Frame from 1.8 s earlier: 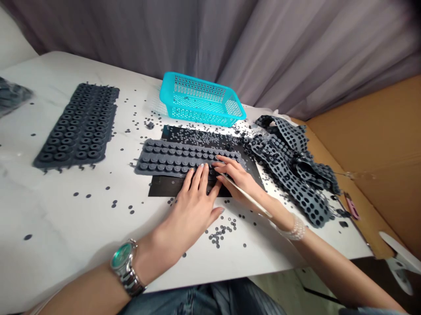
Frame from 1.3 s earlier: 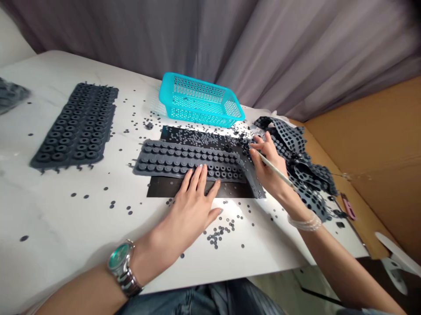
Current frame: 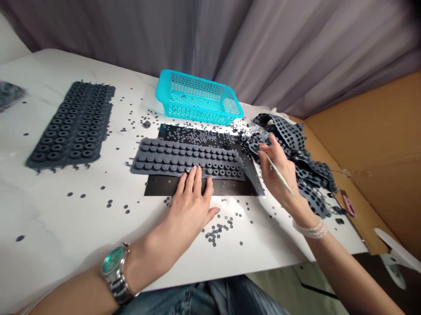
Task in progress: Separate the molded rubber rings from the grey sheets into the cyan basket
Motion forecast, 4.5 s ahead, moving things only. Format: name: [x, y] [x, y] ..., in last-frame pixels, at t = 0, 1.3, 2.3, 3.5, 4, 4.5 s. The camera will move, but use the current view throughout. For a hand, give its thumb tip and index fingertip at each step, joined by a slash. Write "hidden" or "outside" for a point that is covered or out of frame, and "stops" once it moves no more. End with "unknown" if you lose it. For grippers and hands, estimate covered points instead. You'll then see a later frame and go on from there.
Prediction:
thin white pick tool: [278, 173] [248, 197] [248, 201] [245, 207] [241, 203] [246, 178]
left hand: [216, 206]/[210, 177] [216, 194]/[215, 169] stops
right hand: [258, 156]/[253, 151] [224, 175]/[219, 171] [225, 177]/[219, 173] [221, 180]/[214, 176] [218, 179]/[212, 174] [238, 157]/[231, 152]

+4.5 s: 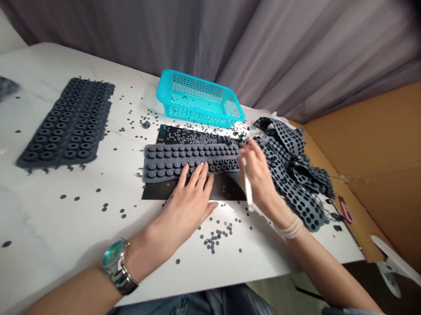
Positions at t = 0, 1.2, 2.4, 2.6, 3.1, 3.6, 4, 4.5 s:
thin white pick tool: [247, 184] [251, 179] [258, 182] [242, 200] [233, 203] [249, 184] [239, 201] [230, 204]
right hand: [239, 162]/[232, 156] [234, 157]/[229, 153] [238, 158]/[235, 150] [219, 176]/[213, 171] [210, 179]/[204, 176] [229, 163]/[224, 155] [214, 178]/[207, 173] [211, 177]/[204, 173]

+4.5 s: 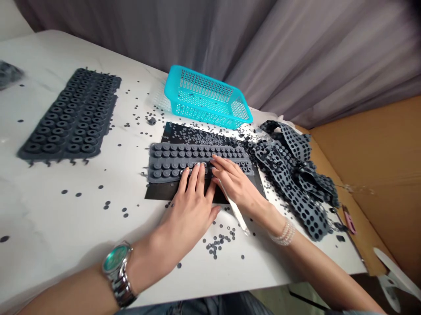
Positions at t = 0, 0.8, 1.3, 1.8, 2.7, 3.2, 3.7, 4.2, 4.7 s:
thin white pick tool: [235, 208] [264, 193] [248, 218] [243, 214] [236, 207] [262, 173] [240, 204] [230, 210] [257, 178]
right hand: [216, 179]/[209, 174] [240, 167]/[236, 159] [220, 189]/[213, 184] unknown

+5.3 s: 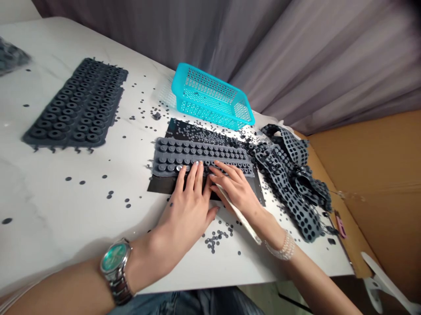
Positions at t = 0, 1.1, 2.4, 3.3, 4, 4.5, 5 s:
grey molded rubber strip with rings: [203, 158] [202, 159] [203, 159] [202, 159] [204, 159] [210, 156] [219, 149]
thin white pick tool: [239, 214] [238, 199] [225, 203] [239, 208] [271, 167] [276, 175] [277, 168]
left hand: [215, 205]/[207, 178] [213, 202]/[210, 174] [215, 204]/[205, 175] [214, 205]/[203, 181] [216, 206]/[211, 174] [206, 172]/[207, 153] [207, 151]/[203, 134]
right hand: [214, 186]/[209, 181] [232, 168]/[222, 162] [204, 176]/[196, 172] [210, 183]/[204, 178] [254, 148]/[254, 140] [269, 159]/[259, 162] [264, 150]/[257, 149]

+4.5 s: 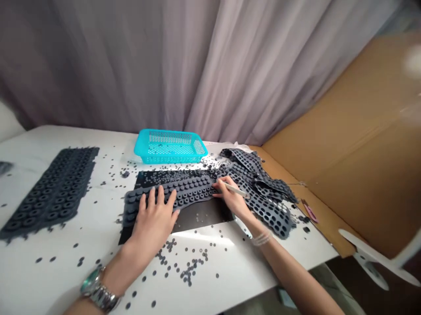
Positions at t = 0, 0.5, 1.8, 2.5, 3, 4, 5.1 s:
grey molded rubber strip with rings: [176, 192] [181, 184] [172, 188] [173, 189] [175, 190] [173, 191] [170, 194]
thin white pick tool: [233, 189] [229, 184] [195, 222] [201, 232] [214, 193] [204, 193] [202, 194]
left hand: [176, 208]/[175, 191] [172, 190]/[168, 176] [167, 206]/[168, 195] [169, 204]/[168, 195] [170, 205]/[169, 196] [170, 205]/[169, 196] [164, 207]/[165, 200]
right hand: [222, 179]/[219, 183] [213, 174]/[211, 174] [186, 198]/[180, 196] [180, 213]/[174, 210] [200, 182]/[198, 175] [189, 182]/[187, 177] [188, 182]/[184, 176]

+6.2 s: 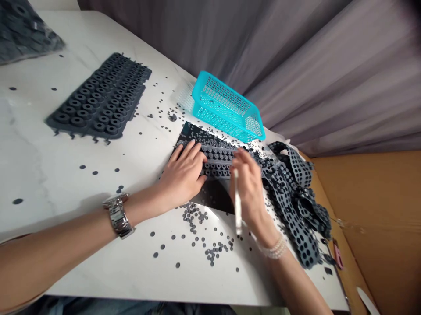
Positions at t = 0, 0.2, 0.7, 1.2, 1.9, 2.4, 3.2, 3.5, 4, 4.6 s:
thin white pick tool: [237, 203] [268, 188] [227, 211] [220, 214] [237, 221] [224, 226] [222, 211] [220, 215] [221, 213] [248, 184]
left hand: [203, 172]/[205, 163] [203, 174]/[205, 164] [194, 171]/[194, 160] [194, 171]/[196, 157] [195, 173]/[195, 158] [195, 172]/[196, 157] [188, 169]/[191, 155] [188, 169]/[193, 155] [188, 170]/[192, 154] [189, 172]/[190, 160]
right hand: [233, 171]/[225, 165] [250, 162]/[249, 153] [205, 181]/[200, 176] [201, 180]/[197, 176] [211, 189]/[205, 185] [204, 191]/[197, 185] [198, 181]/[193, 177] [196, 183]/[192, 179] [198, 182]/[193, 177] [236, 158]/[234, 146]

